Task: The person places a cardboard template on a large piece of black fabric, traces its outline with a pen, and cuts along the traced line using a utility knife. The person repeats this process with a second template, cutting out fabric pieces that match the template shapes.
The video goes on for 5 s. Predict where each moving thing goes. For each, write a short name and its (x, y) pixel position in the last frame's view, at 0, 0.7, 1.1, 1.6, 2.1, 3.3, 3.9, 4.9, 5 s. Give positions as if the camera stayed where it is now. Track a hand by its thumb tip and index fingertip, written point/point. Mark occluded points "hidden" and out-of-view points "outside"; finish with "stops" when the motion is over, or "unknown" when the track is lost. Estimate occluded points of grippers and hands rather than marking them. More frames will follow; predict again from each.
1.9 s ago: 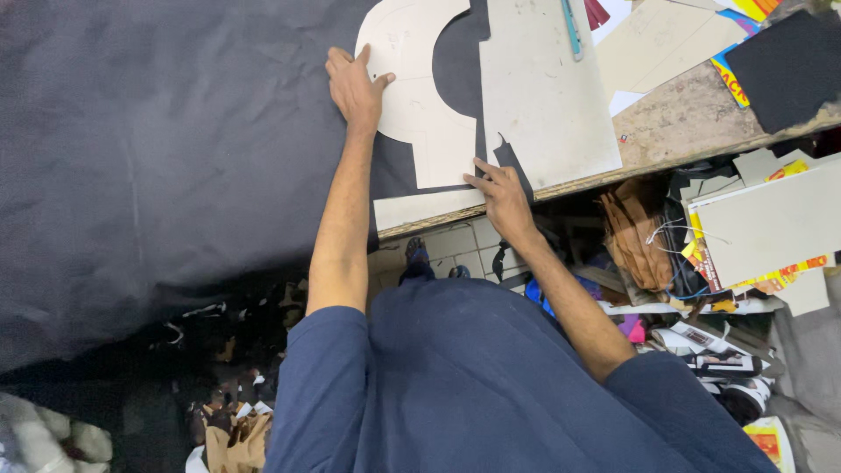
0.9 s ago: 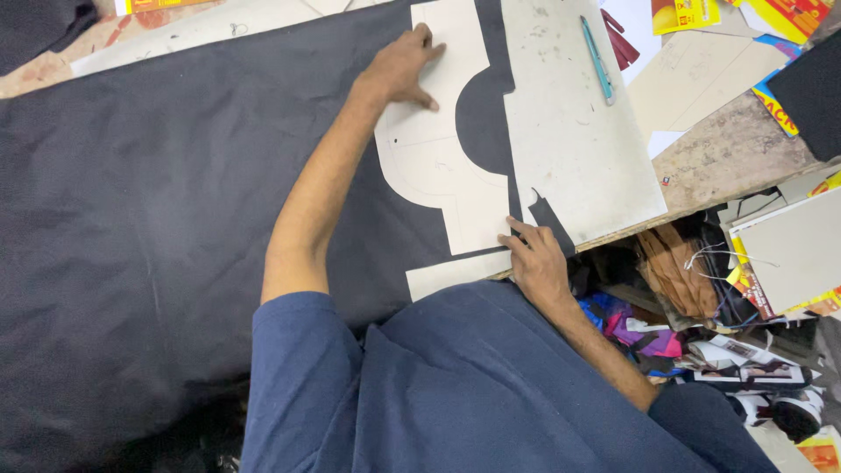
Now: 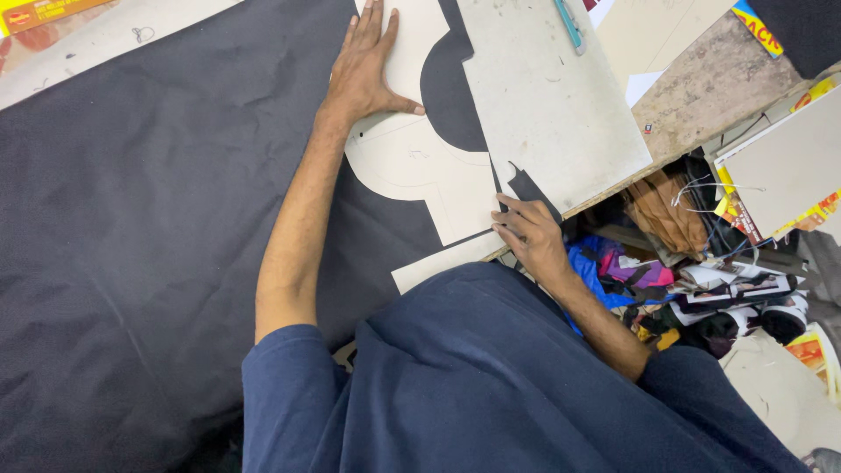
left hand: (422, 121)/(392, 10) (426, 114)/outside (429, 113)/outside (426, 114)/outside (427, 111)/outside (445, 190)/(425, 77) (444, 186)/(422, 71) (409, 88)/outside (408, 90)/outside
right hand: (496, 230)/(496, 217) (496, 225)/(496, 214) (494, 229)/(495, 216) (493, 229)/(494, 215) (493, 228)/(492, 212) (517, 213)/(511, 200) (501, 225)/(493, 212) (497, 200)/(446, 164) (496, 200)/(446, 164)

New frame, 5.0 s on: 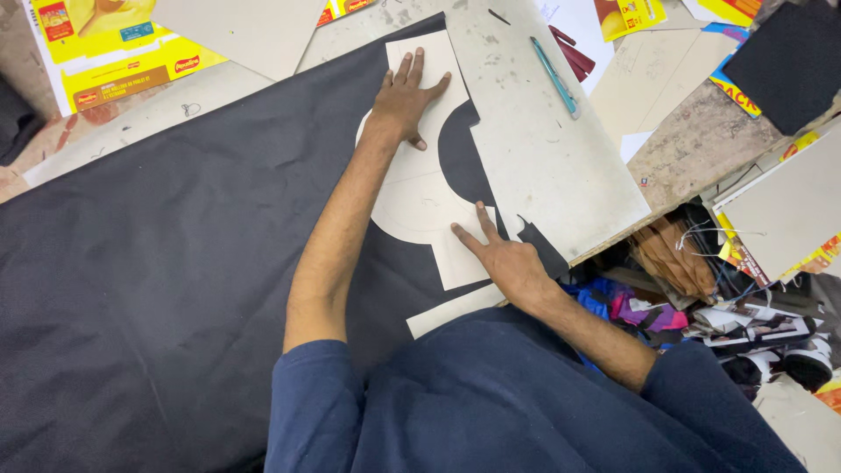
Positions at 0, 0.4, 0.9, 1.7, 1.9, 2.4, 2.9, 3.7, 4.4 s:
small black fabric scrap: (543, 248) (543, 248) (543, 248) (539, 266) (552, 330) hidden hidden hidden hidden
left hand: (419, 153)/(451, 73) (416, 151)/(441, 56) (445, 195)/(452, 187) (460, 271)/(478, 213) (458, 270)/(478, 213) (459, 270)/(480, 212) (465, 269)/(482, 212) (463, 266)/(466, 206) (219, 237)/(169, 220)
right hand: (503, 252)/(455, 220) (504, 259)/(458, 231) (496, 254)/(457, 230) (530, 279)/(541, 276) (547, 321)/(550, 304) (508, 223)/(519, 212) (493, 255)/(493, 251) (495, 255)/(501, 229) (501, 261)/(506, 239)

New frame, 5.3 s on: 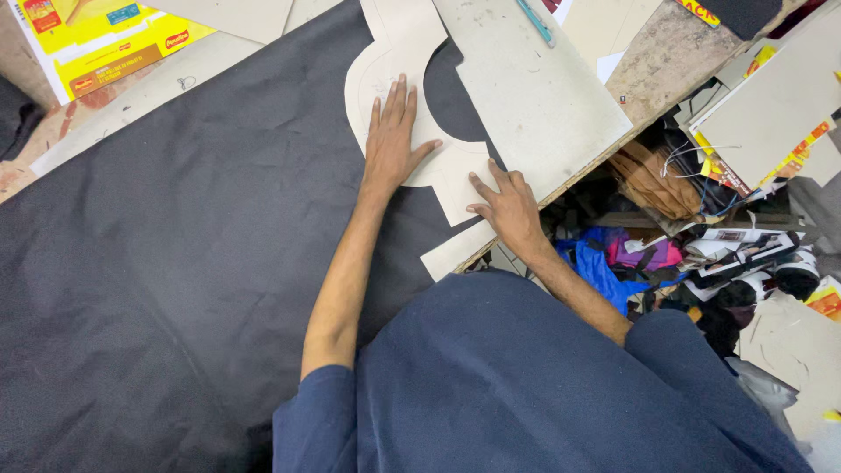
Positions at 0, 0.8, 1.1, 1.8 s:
left hand: (439, 146)/(408, 86) (409, 138)/(420, 41) (405, 141)/(420, 41) (429, 162)/(408, 68)
right hand: (468, 212)/(471, 177) (468, 216)/(469, 178) (468, 218)/(469, 182) (489, 204)/(474, 174)

